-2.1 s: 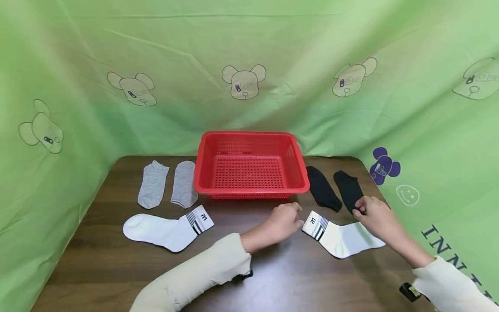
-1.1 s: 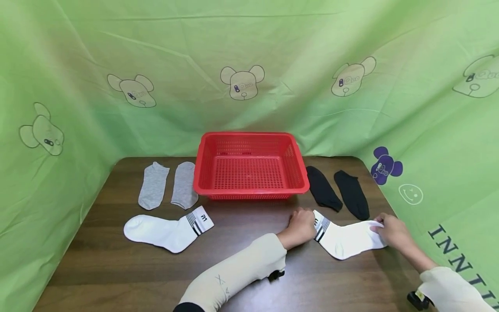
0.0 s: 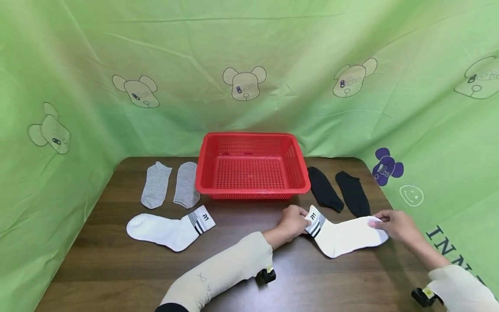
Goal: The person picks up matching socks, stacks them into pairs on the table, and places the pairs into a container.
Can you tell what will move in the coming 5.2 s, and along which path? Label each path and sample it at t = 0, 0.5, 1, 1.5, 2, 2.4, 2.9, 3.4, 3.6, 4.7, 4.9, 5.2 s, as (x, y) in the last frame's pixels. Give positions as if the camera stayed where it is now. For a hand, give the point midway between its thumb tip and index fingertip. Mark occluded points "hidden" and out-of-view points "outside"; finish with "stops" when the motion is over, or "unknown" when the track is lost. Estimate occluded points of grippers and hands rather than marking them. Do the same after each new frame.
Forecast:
white crew sock with black stripes: (342, 237) (320, 229) (287, 226) (267, 224) (256, 224) (255, 224) (255, 224) (255, 223) (255, 224) (265, 214) stops
left hand: (317, 223) (289, 215) (254, 215) (236, 213) (225, 211) (227, 214) (225, 218) (227, 215) (227, 215) (155, 214) (143, 213) (139, 219)
right hand: (379, 224) (357, 216) (328, 215) (308, 213) (297, 216) (295, 216) (295, 217) (295, 217) (295, 217) (231, 219) (215, 217) (202, 215)

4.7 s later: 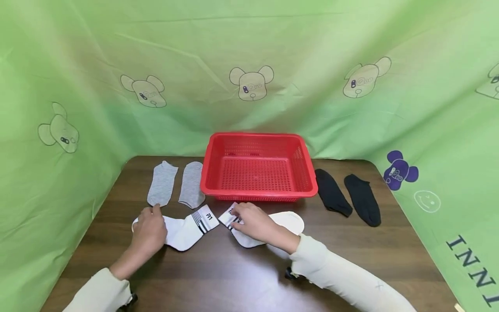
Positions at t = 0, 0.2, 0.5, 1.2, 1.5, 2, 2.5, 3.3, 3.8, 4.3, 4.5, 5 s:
white crew sock with black stripes: (179, 233) (177, 232) (176, 233) (175, 234) (175, 234) (174, 233) (178, 234) (222, 242) (248, 244) (261, 253) (264, 255) (266, 258)
left hand: (160, 214) (148, 213) (144, 218) (142, 223) (142, 223) (143, 215) (147, 213) (192, 221) (215, 230) (230, 242) (232, 243) (234, 248)
right hand: (235, 221) (219, 219) (206, 216) (209, 213) (208, 212) (205, 217) (209, 220) (263, 230) (289, 232) (297, 237) (301, 239) (306, 243)

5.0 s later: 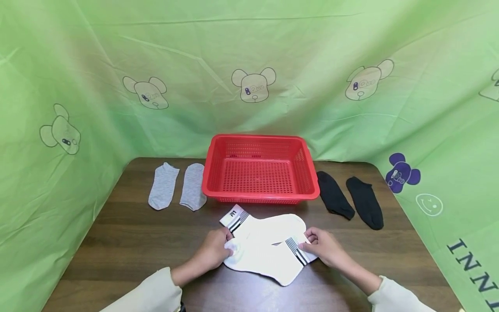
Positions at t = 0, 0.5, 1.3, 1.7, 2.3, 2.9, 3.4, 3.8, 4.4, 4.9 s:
white crew sock with black stripes: (269, 261) (269, 261) (268, 267) (268, 265) (260, 253) (255, 231) (262, 233) stops
left hand: (236, 251) (236, 245) (283, 234) (278, 238) (262, 222) (229, 209) (227, 218) (231, 219) (234, 217) (235, 217)
right hand: (308, 245) (308, 245) (286, 233) (278, 230) (275, 256) (302, 238) (309, 225) (306, 223) stops

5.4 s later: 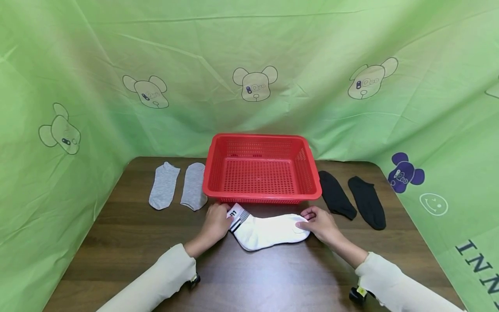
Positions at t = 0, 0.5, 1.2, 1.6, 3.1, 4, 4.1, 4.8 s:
white crew sock with black stripes: (266, 231) (266, 231) (268, 232) (270, 228) (261, 172) (260, 182) stops
left hand: (235, 218) (234, 220) (236, 217) (239, 212) (232, 160) (236, 172) (235, 174) (232, 170)
right hand: (305, 223) (303, 223) (307, 224) (314, 215) (298, 162) (290, 175) (291, 176) (297, 163)

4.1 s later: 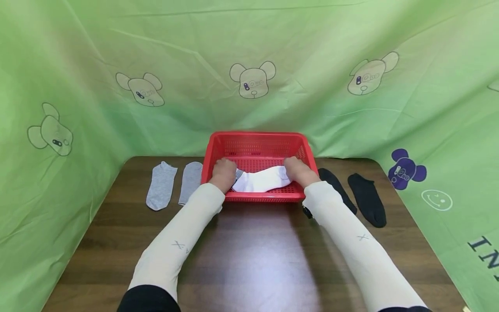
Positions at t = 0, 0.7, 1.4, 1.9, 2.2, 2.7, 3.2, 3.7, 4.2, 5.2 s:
black ankle sock: (335, 184) (335, 184) (335, 184) (337, 190) (337, 194) (328, 208) (312, 215) (303, 226) (311, 223) (294, 226)
left hand: (234, 173) (231, 169) (216, 194) (219, 194) (219, 195) (219, 195) (222, 196) (270, 220) (298, 225) (279, 221)
right hand: (290, 174) (296, 161) (353, 211) (352, 216) (348, 220) (327, 232) (301, 236) (320, 215) (326, 203) (317, 216)

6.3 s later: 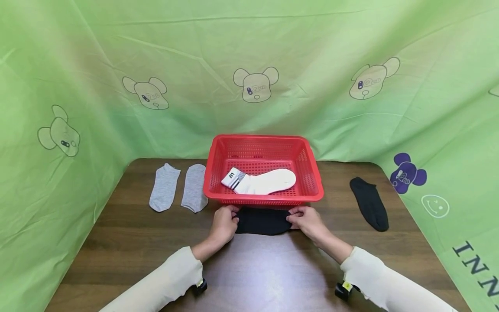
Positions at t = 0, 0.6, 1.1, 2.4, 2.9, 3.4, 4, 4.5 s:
black ankle sock: (370, 203) (370, 203) (370, 203) (369, 199) (358, 207) (348, 214) (334, 220) (327, 228)
left hand: (242, 217) (241, 220) (242, 219) (218, 197) (218, 198) (218, 199) (218, 197) (239, 202)
right hand: (293, 219) (295, 220) (297, 218) (383, 223) (357, 227) (341, 232) (323, 236) (326, 228)

